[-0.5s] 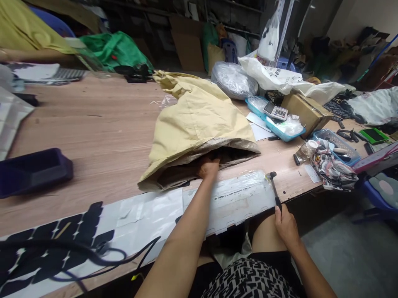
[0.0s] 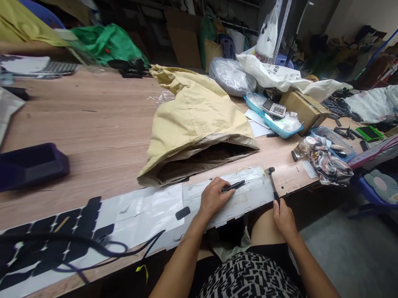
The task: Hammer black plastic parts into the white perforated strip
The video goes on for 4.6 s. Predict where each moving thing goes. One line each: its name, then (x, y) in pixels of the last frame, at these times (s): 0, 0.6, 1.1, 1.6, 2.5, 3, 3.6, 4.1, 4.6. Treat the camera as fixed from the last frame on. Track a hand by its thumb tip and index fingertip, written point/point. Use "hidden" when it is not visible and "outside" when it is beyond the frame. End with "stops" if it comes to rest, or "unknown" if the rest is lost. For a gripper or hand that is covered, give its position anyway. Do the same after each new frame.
small hammer with black handle: (274, 187) (257, 193) (251, 195) (268, 187) (273, 187) (272, 187) (273, 187) (273, 188) (251, 190)
black plastic part: hidden hidden hidden hidden hidden hidden (229, 163) (229, 181) (230, 180)
left hand: (232, 188)/(230, 187) (232, 188)/(231, 186) (232, 187)/(231, 185) (232, 188)/(231, 186) (236, 235)/(236, 226) (235, 150)/(231, 153) (229, 167)/(227, 166) (229, 183)/(228, 180) (230, 183)/(230, 180)
right hand: (275, 202)/(275, 204) (262, 209)/(262, 211) (257, 211)/(258, 212) (270, 202)/(270, 205) (275, 201)/(276, 204) (275, 201)/(275, 204) (275, 202)/(275, 203) (275, 201)/(273, 205) (257, 205)/(258, 208)

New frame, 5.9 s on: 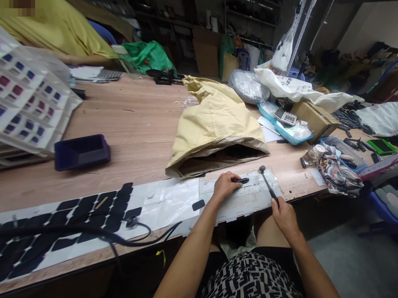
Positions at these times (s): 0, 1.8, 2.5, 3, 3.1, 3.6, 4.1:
small hammer with black handle: (269, 186) (278, 190) (278, 190) (265, 192) (262, 192) (255, 195) (278, 189)
right hand: (274, 201)/(274, 204) (279, 203)/(280, 210) (280, 202)/(279, 208) (269, 206)/(269, 214) (267, 206)/(267, 213) (262, 208)/(265, 214) (281, 203)/(282, 209)

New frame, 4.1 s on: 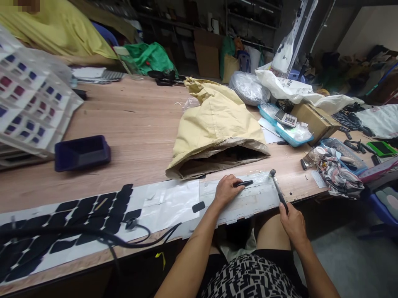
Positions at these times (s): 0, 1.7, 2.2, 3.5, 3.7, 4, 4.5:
small hammer with black handle: (279, 190) (281, 192) (282, 192) (260, 195) (258, 197) (254, 198) (280, 192)
left hand: (243, 185)/(243, 182) (240, 146)/(238, 150) (239, 186)/(238, 184) (241, 186)/(242, 183) stops
right hand: (281, 205)/(282, 211) (282, 207)/(283, 212) (282, 207)/(283, 211) (265, 211)/(266, 215) (265, 212)/(267, 217) (260, 212)/(263, 217) (282, 206)/(283, 212)

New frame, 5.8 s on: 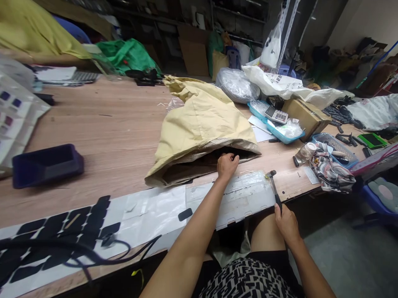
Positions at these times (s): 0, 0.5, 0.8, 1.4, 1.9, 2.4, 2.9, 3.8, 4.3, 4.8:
small hammer with black handle: (275, 192) (275, 192) (275, 192) (273, 193) (253, 196) (245, 200) (274, 191) stops
black plastic part: hidden hidden (233, 172) (231, 185) (230, 186) (230, 185) (230, 186) hidden hidden hidden
left hand: (237, 156)/(235, 155) (239, 155)/(234, 156) (233, 175)/(230, 174) (231, 187)/(231, 185) (232, 188)/(232, 184) (232, 188)/(232, 185) (231, 187)/(231, 184) (242, 208)/(243, 206) (230, 156)/(226, 157) (232, 185)/(231, 181)
right hand: (277, 206)/(277, 212) (276, 206)/(277, 212) (276, 205)/(277, 212) (274, 207)/(274, 215) (257, 211)/(259, 215) (252, 214)/(256, 219) (277, 205)/(278, 210) stops

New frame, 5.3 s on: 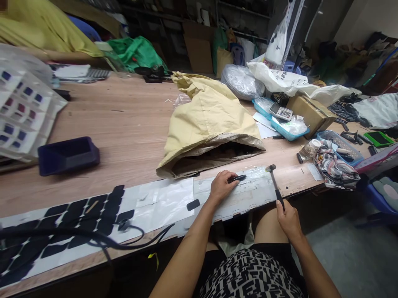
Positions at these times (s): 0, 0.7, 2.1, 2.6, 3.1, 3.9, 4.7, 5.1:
small hammer with black handle: (277, 188) (257, 190) (277, 187) (277, 187) (276, 186) (277, 188) (274, 188) (256, 192)
black plastic part: (238, 178) (238, 179) (241, 229) hidden hidden hidden hidden hidden
left hand: (237, 181)/(238, 177) (238, 181)/(238, 178) (239, 233)/(244, 227) (229, 158)/(226, 156) unknown
right hand: (278, 201)/(277, 207) (262, 205)/(264, 209) (278, 202)/(280, 208) (278, 202)/(279, 208) (278, 202)/(279, 208) (278, 202)/(279, 208) (275, 202)/(275, 208) (261, 206)/(263, 210)

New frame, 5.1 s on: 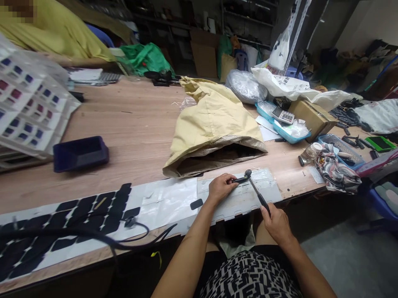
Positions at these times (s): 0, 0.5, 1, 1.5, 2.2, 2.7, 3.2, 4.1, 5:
small hammer with black handle: (258, 193) (252, 194) (275, 187) (280, 189) (280, 188) (280, 188) (279, 188) (257, 192) (271, 189)
black plastic part: (239, 180) (239, 180) (240, 180) (241, 220) hidden hidden hidden hidden hidden
left hand: (236, 183)/(236, 180) (237, 182)/(236, 180) (236, 183)/(236, 180) (238, 223)/(239, 219) (243, 164)/(242, 162) unknown
right hand: (263, 207)/(265, 211) (258, 208)/(261, 213) (277, 201)/(278, 207) (281, 203)/(282, 208) (281, 202)/(282, 208) (281, 203)/(281, 208) (281, 202)/(282, 208) (262, 206)/(264, 211) (273, 203)/(274, 209)

